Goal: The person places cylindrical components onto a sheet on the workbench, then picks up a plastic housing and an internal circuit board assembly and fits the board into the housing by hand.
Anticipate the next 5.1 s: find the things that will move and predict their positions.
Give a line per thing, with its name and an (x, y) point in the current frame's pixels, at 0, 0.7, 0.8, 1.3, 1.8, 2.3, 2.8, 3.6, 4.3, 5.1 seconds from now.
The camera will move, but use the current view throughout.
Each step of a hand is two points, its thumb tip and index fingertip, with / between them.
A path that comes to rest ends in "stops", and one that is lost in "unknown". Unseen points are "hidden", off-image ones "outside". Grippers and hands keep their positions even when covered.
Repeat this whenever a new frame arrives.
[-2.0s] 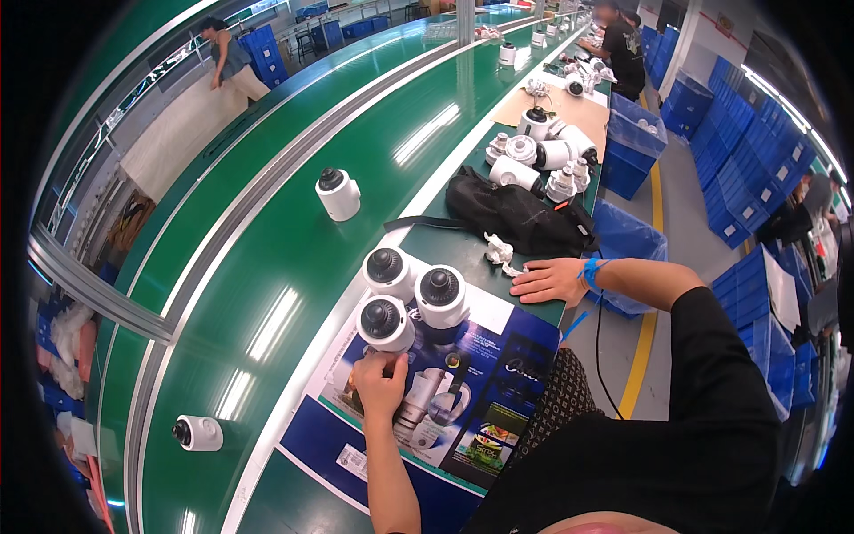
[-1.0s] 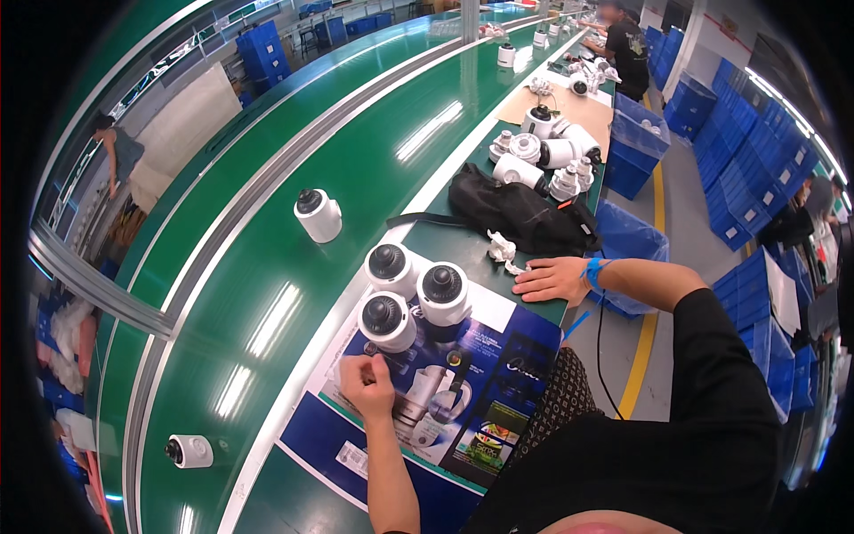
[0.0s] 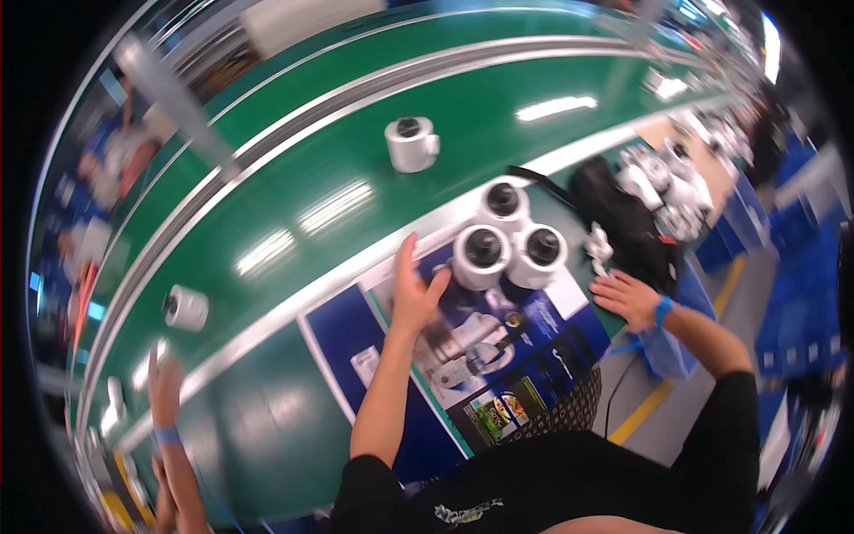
white cylindrical housing with black cap: (411, 144) (404, 150) (393, 155) (364, 279) (498, 348) (521, 307) (525, 301) stops
left hand: (449, 273)/(413, 235) (408, 155)/(405, 131) (399, 159)/(394, 134) (367, 287)/(354, 247) (476, 378)/(507, 343) (493, 331)/(510, 322) (496, 339)/(491, 341) (397, 279)/(394, 268) (390, 279)/(378, 265) (387, 268)/(382, 268)

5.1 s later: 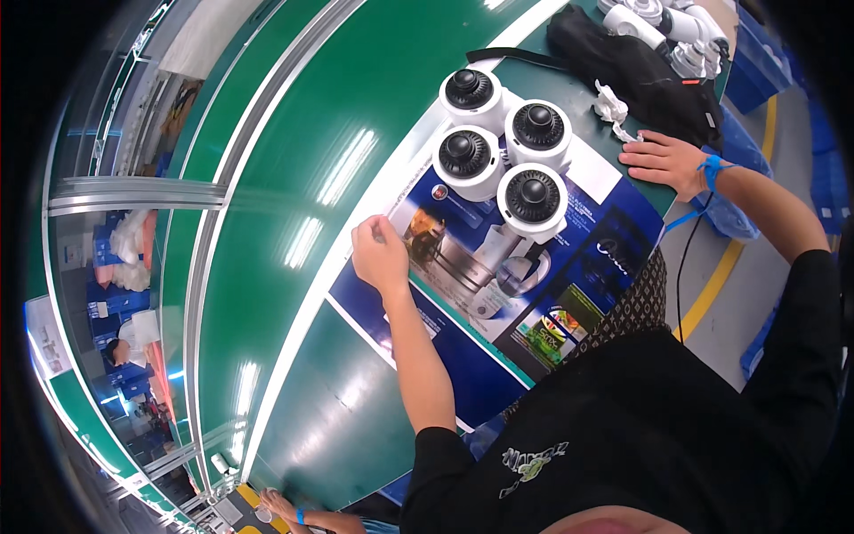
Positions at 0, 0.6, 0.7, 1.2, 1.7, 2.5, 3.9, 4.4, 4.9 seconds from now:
left hand: (382, 217)/(379, 218) (378, 217)/(377, 220) (377, 218)/(375, 218) (376, 212)/(377, 214) (570, 292)/(583, 270) (594, 314)/(595, 287) unknown
right hand: (663, 192)/(628, 173) (666, 190)/(628, 172) (663, 189)/(627, 170) (665, 194)/(621, 171) (584, 290)/(575, 281) (601, 219)/(595, 223) (607, 175)/(605, 180) (613, 180)/(601, 179) (611, 182)/(605, 181)

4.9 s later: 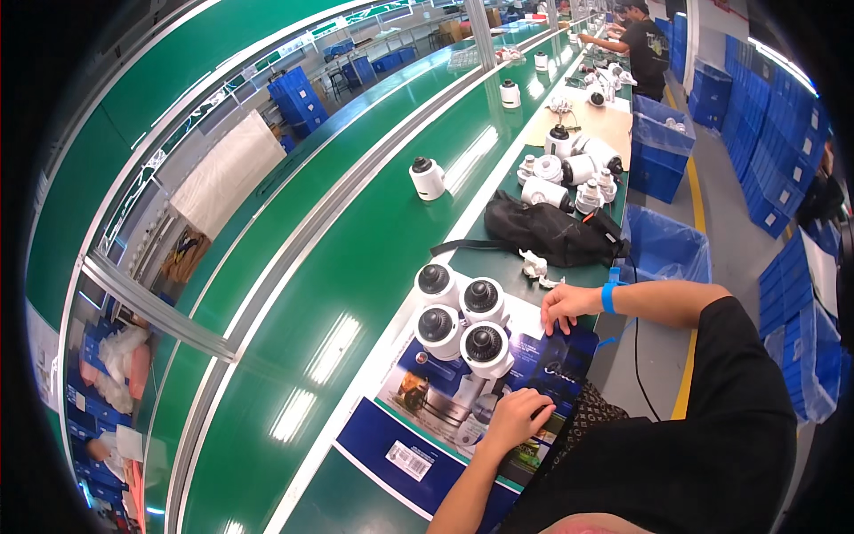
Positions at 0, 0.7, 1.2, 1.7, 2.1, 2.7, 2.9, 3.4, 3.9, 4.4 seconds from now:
left hand: (553, 408)/(548, 404) (552, 408)/(548, 406) (553, 408)/(547, 405) (551, 408)/(547, 405) (550, 410)/(546, 407) (534, 400)/(533, 396) (507, 428)/(510, 413) (487, 439)/(484, 427) (495, 445)/(491, 428) (515, 461)/(502, 441)
right hand: (549, 323)/(545, 324) (549, 318)/(543, 323) (544, 315)/(540, 322) (542, 313)/(539, 321) (541, 315)/(537, 322) (522, 307)/(520, 310) (522, 304)/(516, 306) (520, 301)/(512, 304) (531, 295)/(524, 294) (535, 321)/(536, 316)

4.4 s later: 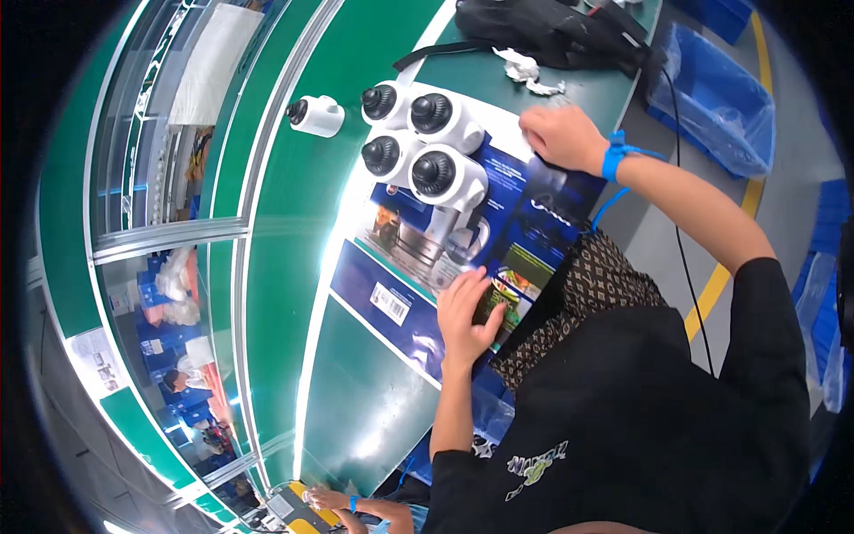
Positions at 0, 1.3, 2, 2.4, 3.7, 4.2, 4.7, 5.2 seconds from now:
white cylindrical housing with black cap: (316, 116) (365, 228) (399, 188) (395, 205) stops
left hand: (502, 306)/(486, 282) (410, 238)/(347, 223) (435, 222)/(383, 193) (425, 232)/(383, 205) (423, 229)/(383, 202) unknown
right hand: (529, 134)/(531, 128) (538, 135)/(532, 133) (553, 129)/(549, 125) (534, 139)/(536, 133) (534, 129)/(523, 120) (533, 132)/(522, 121) (531, 131)/(524, 123) (529, 132)/(527, 127)

